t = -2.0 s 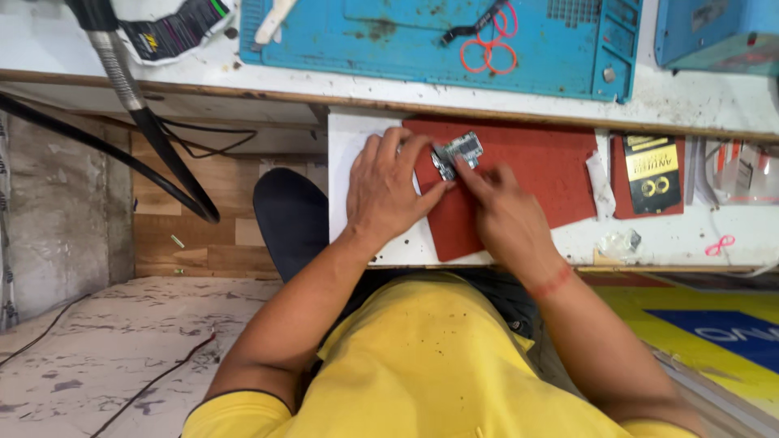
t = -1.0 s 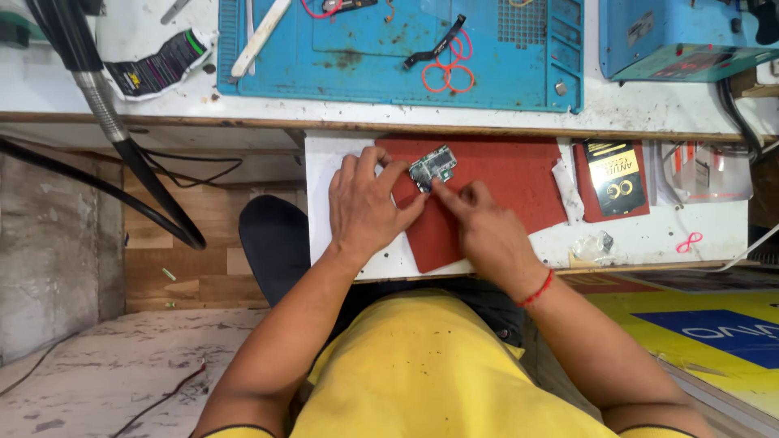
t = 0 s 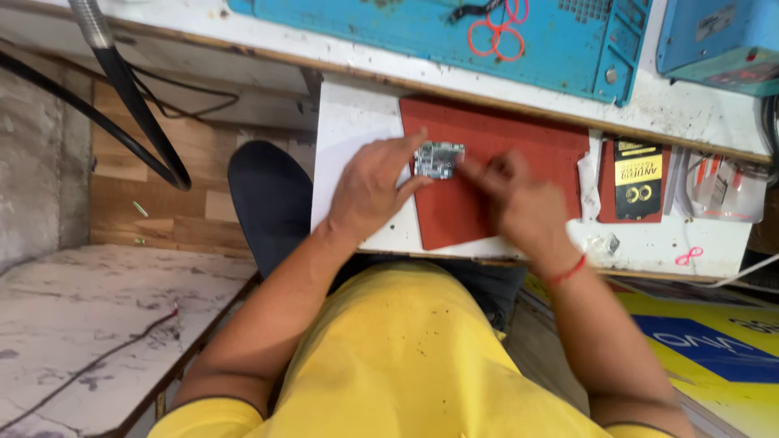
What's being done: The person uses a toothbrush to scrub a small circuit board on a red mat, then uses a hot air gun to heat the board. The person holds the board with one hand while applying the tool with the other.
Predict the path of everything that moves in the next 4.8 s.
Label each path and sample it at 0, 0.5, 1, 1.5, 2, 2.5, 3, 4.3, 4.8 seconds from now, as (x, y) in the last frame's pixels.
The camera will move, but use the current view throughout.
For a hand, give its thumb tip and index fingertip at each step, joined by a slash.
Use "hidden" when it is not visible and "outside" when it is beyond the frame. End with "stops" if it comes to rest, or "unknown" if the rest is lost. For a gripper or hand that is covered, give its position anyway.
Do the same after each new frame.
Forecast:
small green circuit board: (438, 159) (441, 180) (444, 177) (439, 163) (439, 163) (439, 163) (450, 156) (444, 155) (443, 156)
purple and teal toothbrush: (455, 161) (466, 148) (473, 165) (478, 156) (483, 169) (482, 152) (468, 161) (442, 172) (461, 149)
left hand: (427, 184)/(425, 130) (424, 194)/(433, 140) (431, 195)/(445, 152) outside/(608, 396) outside/(572, 389) (577, 388)/(611, 337) (442, 189)/(439, 142) (433, 187)/(431, 133) (432, 185)/(432, 132)
right hand: (494, 199)/(455, 168) (505, 175)/(469, 152) (501, 198)/(481, 166) (496, 193)/(484, 161) (506, 201)/(493, 174) (504, 188)/(494, 150) (493, 209)/(471, 170) (481, 207)/(460, 168) (484, 204)/(466, 153)

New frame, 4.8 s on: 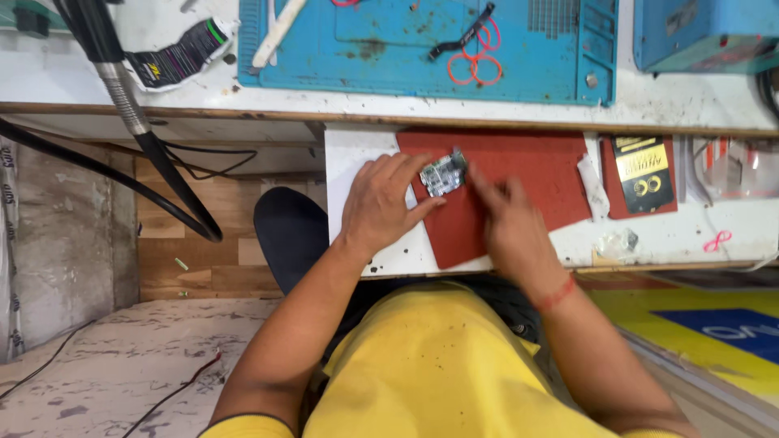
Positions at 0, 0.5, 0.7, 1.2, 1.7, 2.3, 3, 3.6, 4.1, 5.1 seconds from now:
purple and teal toothbrush: (461, 164) (462, 164) (465, 166) (468, 162) (445, 182) (472, 186) (468, 171) (444, 183) (456, 168) (463, 171)
right hand: (493, 213)/(466, 168) (490, 210)/(463, 175) (489, 203)/(463, 168) (493, 210)/(466, 176) (486, 207)/(458, 179) (494, 219)/(467, 188) (495, 214)/(467, 179) (492, 209)/(460, 176) (491, 200)/(458, 172) (499, 209)/(469, 181)

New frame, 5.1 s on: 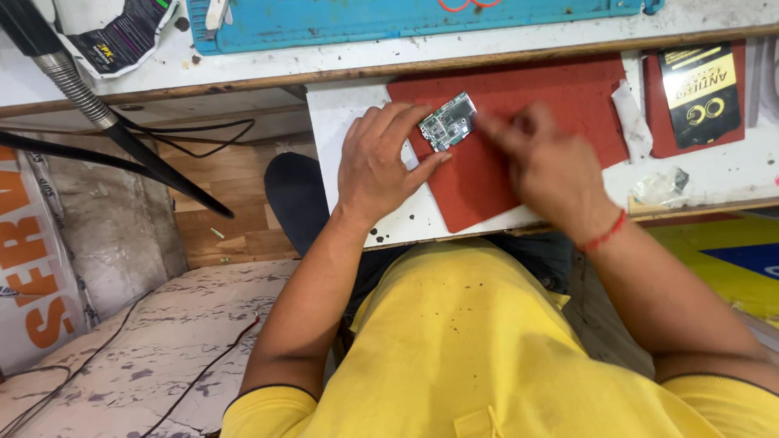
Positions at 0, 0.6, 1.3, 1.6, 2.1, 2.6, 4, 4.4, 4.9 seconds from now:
purple and teal toothbrush: (467, 117) (455, 129) (461, 118) (473, 100) (469, 100) (458, 120) (457, 143) (467, 140) (511, 101)
left hand: (447, 159)/(429, 110) (446, 159)/(429, 116) (446, 161)/(428, 118) (447, 161)/(427, 115) (445, 163)/(426, 111) (448, 163)/(427, 112) (446, 168)/(424, 109) (445, 166)/(424, 110) (413, 158)/(385, 113)
right hand: (514, 156)/(474, 128) (504, 163)/(467, 125) (500, 158)/(465, 122) (509, 152)/(470, 117) (507, 149)/(472, 115) (508, 151)/(471, 120) (505, 177)/(463, 143) (510, 170)/(469, 133) (533, 133)/(516, 100)

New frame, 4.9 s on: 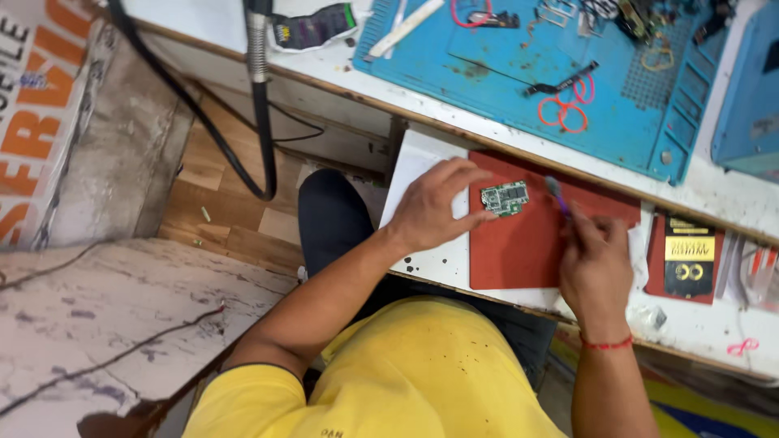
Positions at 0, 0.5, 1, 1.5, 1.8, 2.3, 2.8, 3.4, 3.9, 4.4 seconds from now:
purple and teal toothbrush: (562, 206) (598, 220) (587, 209) (603, 251) stops
black hot air gun with hose: (258, 7) outside (404, 103) (487, 229) (429, 245) (424, 212) (427, 207) (422, 213) (426, 209) (421, 206)
left hand: (485, 214)/(482, 171) outside (381, 124)/(378, 89) (457, 289)/(437, 258) (448, 241)/(453, 213) (462, 201)/(459, 190) (468, 201)/(463, 184) (465, 203)/(463, 194) (475, 207)/(467, 190) (467, 199)/(460, 188)
right hand: (574, 236)/(570, 206) (566, 246)/(580, 227) (624, 227)/(626, 199) (482, 244)/(519, 216) (456, 265)/(486, 231) (530, 218)/(536, 189) (521, 223)/(525, 188) (527, 215)/(526, 189) stops

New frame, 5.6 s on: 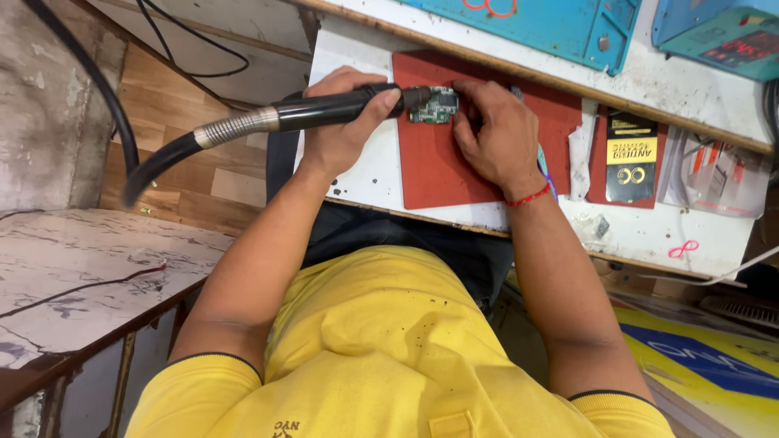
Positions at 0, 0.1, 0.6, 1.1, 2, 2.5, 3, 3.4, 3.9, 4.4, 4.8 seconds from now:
small green circuit board: (433, 105) (434, 102) (431, 101) (433, 97) (435, 106) (428, 101) (425, 103) (425, 102) (422, 98) stops
black hot air gun with hose: (338, 109) (336, 113) (331, 106) (323, 110) (298, 90) (311, 91) (308, 94) (322, 100) (316, 98) (324, 119) (319, 116)
left hand: (397, 102)/(388, 92) (393, 100)/(387, 92) (391, 96)/(382, 86) (381, 95)/(377, 86) (342, 68)/(357, 76) (371, 84)/(373, 78) (367, 76)/(366, 68) (379, 90)/(375, 81) (373, 101)/(370, 86) (383, 114)/(376, 95) (381, 111)/(373, 94)

